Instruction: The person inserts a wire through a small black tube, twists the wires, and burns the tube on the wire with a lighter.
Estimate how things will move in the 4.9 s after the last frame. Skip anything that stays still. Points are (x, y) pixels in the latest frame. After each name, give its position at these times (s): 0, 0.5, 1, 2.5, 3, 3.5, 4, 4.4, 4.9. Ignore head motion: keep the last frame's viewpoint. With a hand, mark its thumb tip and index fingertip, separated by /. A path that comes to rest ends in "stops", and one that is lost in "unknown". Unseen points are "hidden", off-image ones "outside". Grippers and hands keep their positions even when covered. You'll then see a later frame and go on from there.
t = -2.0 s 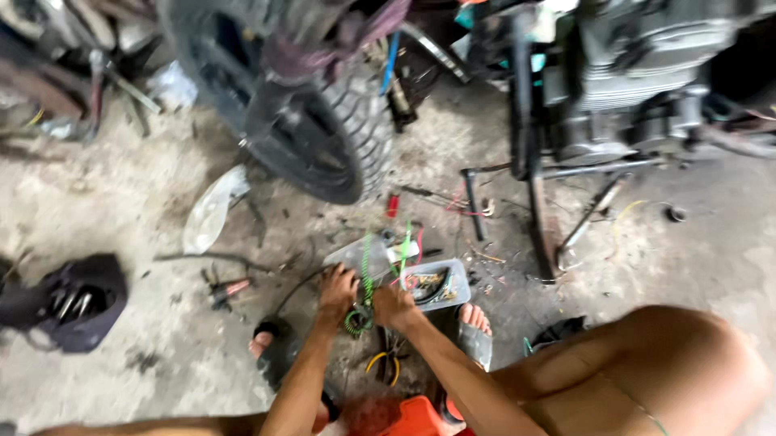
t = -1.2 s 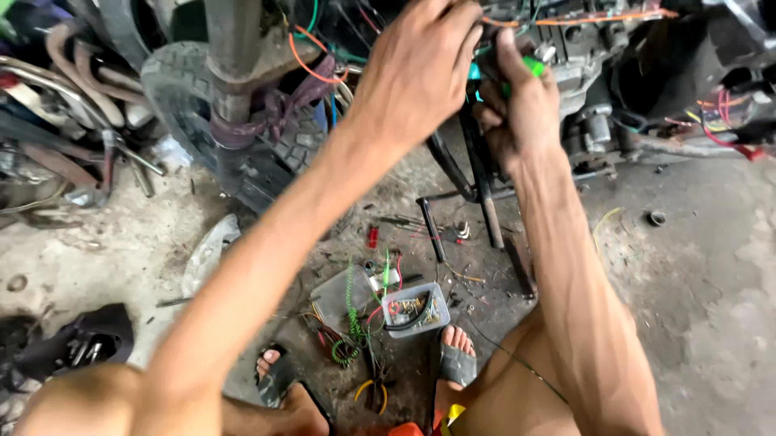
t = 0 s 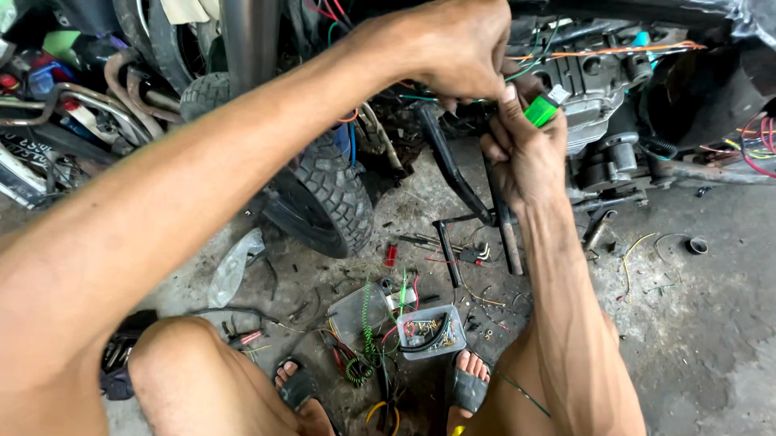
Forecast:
green wire with stripped end: (418, 98) (489, 103) hidden hidden (491, 100) (490, 101) (489, 103) hidden hidden
dark green wire: (536, 61) (540, 63) (538, 61) (544, 45) (543, 60) (542, 52) (541, 61) stops
left hand: (515, 100)/(487, 99) (495, 89)/(492, 94) (486, 89)/(482, 91) (492, 85)/(488, 87) (490, 79)/(476, 100) (492, 92)/(482, 100) (482, 84)/(495, 82) (482, 102)/(491, 78) (502, 88)/(495, 84)
right hand: (501, 90)/(503, 73) (502, 95)/(515, 102) (502, 94)/(507, 90) (498, 107)/(512, 106) (506, 94)/(519, 97) (502, 105)/(519, 111) (504, 94)/(514, 106) stops

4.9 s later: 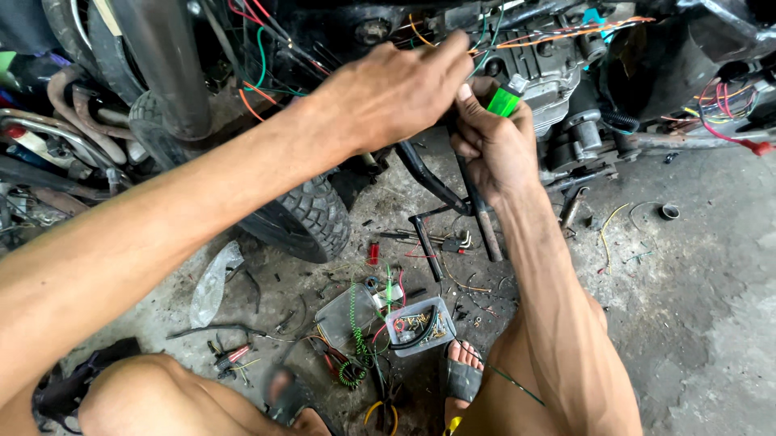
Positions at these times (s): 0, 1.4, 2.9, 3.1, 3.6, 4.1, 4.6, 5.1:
green lighter: (506, 101) (506, 104) (488, 105) (495, 100) (490, 100) (491, 104) (514, 110) (500, 113)
green wire with stripped end: hidden (443, 93) (314, 99) stops
left hand: (451, 82)/(444, 79) (434, 66)/(425, 76) (431, 83)/(433, 84) (433, 82)/(436, 85) (429, 81)/(433, 87) (430, 93)/(429, 98) (436, 85)/(435, 87) (442, 89)/(443, 92)
right hand: (457, 90)/(464, 96) (456, 88)/(468, 98) (453, 85)/(462, 93) (455, 81)/(461, 94) (449, 89)/(453, 86) (444, 90)/(456, 106) (475, 71)/(497, 78) (450, 90)/(448, 87)

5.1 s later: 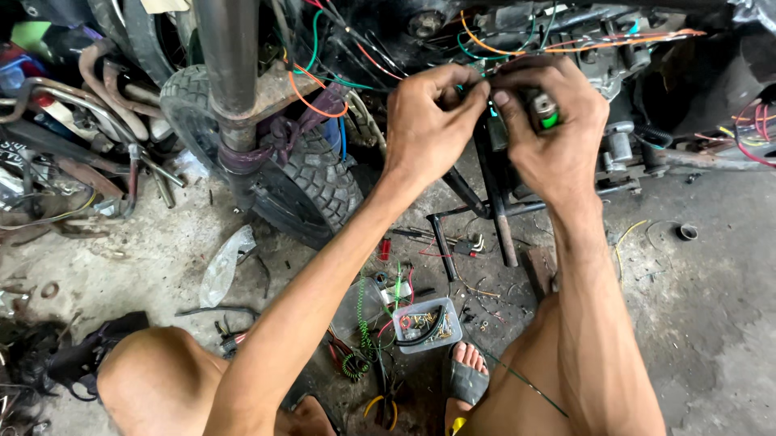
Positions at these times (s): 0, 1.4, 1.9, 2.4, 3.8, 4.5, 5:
green lighter: (547, 114) (547, 109) (527, 112) (567, 116) (541, 116) (539, 130) (531, 136)
green wire with stripped end: (358, 86) (366, 81) (371, 95) (357, 89) (342, 84) (352, 83) (350, 87)
dark green wire: (546, 36) (546, 35) (546, 37) (539, 56) (539, 50) (536, 52) (524, 57)
left hand: (488, 87)/(488, 90) (487, 70)/(490, 67) (524, 61)/(491, 93) (497, 75)/(487, 103) (482, 93)/(474, 95) (482, 103)/(483, 97) (480, 102)/(478, 94)
right hand: (498, 88)/(497, 84) (515, 78)/(513, 71) (519, 78)/(512, 70) (534, 79)/(550, 75) (485, 101)/(490, 102) (488, 108)/(494, 112) (485, 108)/(492, 104)

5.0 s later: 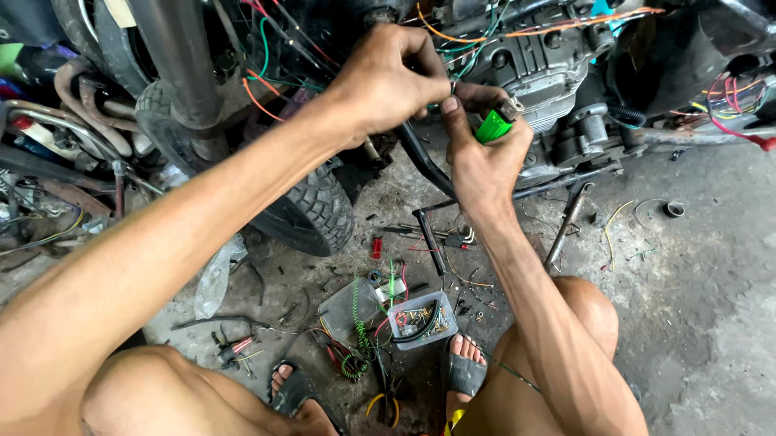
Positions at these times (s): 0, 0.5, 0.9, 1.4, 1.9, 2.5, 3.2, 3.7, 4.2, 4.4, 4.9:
green lighter: (496, 125) (487, 133) (486, 137) (483, 135) (482, 143) (475, 134) (479, 150) hidden hidden hidden hidden
green wire with stripped end: (312, 87) (310, 91) (419, 114) (314, 96) (361, 100) (425, 106) (364, 158) (327, 203) (325, 189) (324, 184) (321, 171)
dark green wire: (481, 46) (475, 46) (475, 49) (475, 46) (477, 47) (472, 66) stops
left hand: (444, 94)/(439, 86) (435, 91)/(437, 91) (445, 84)/(441, 104) (450, 106)/(434, 88) (439, 90)/(439, 93) (420, 117)/(405, 123) (344, 172)/(354, 156) (322, 206)/(322, 199) (350, 190)/(341, 172) (344, 186)/(345, 169) (341, 196)/(316, 174)
right hand: (448, 100)/(455, 95) (440, 110)/(446, 107) (442, 108)/(451, 103) (441, 110)/(446, 108) (441, 117)/(445, 116) (443, 121)/(436, 103) (448, 116)/(444, 148) (355, 309)/(353, 308) (346, 328)/(350, 320) (348, 323)/(350, 315) (347, 309)/(341, 291)

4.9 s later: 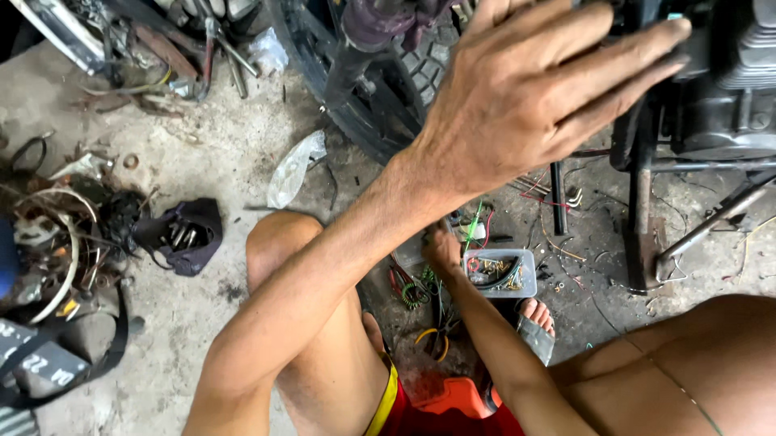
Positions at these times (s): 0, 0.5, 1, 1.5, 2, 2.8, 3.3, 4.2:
green lighter: hidden hidden (445, 212) (720, 196) (734, 202) (692, 230) (676, 235) (702, 192)
small black tube: hidden hidden hidden (666, 121) (664, 128) (619, 134) (613, 132) (621, 119)
green wire with stripped end: (674, 18) (648, 49) (582, 10) outside outside outside outside outside
left hand: (665, 75)/(678, 18) (618, 81)/(635, 51) (635, 67)/(649, 47) (637, 116)/(627, 101) (583, 112)/(649, 89) (587, 109)/(587, 108) (587, 107)/(587, 105) (570, 102)/(591, 106)
right hand: (432, 234)/(429, 214) (424, 232)/(424, 240) (436, 206)/(437, 205) (675, 135)/(696, 126) (681, 140)/(706, 127) (631, 150)/(656, 146) (624, 145)/(643, 144) (643, 136)/(652, 127)

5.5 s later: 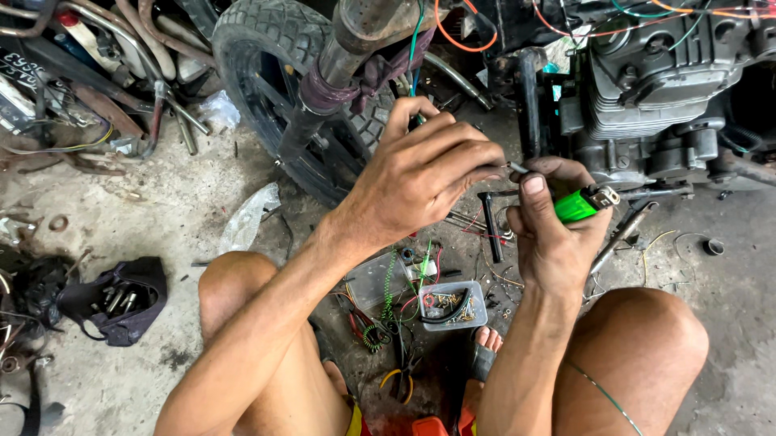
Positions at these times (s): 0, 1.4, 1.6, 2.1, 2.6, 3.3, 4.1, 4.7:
green lighter: (581, 205) (563, 217) (553, 227) (554, 227) (582, 233) (580, 226) (572, 219) (563, 218)
small black tube: (519, 168) (500, 176) (501, 175) (503, 169) (505, 163) (501, 169) (491, 169) (492, 172)
left hand: (503, 171)/(497, 157) (488, 162)/(483, 160) (489, 167)/(477, 164) (498, 159)/(491, 165) (475, 151)/(476, 152) (478, 160)/(489, 154) (481, 172)/(466, 163) (478, 170)/(478, 165)
right hand: (532, 176)/(537, 171) (512, 179)/(525, 158) (500, 169)/(501, 160) (506, 173)/(511, 176) (523, 174)/(546, 170) (514, 174)/(539, 168) (511, 175)/(526, 177) (507, 177)/(508, 167)

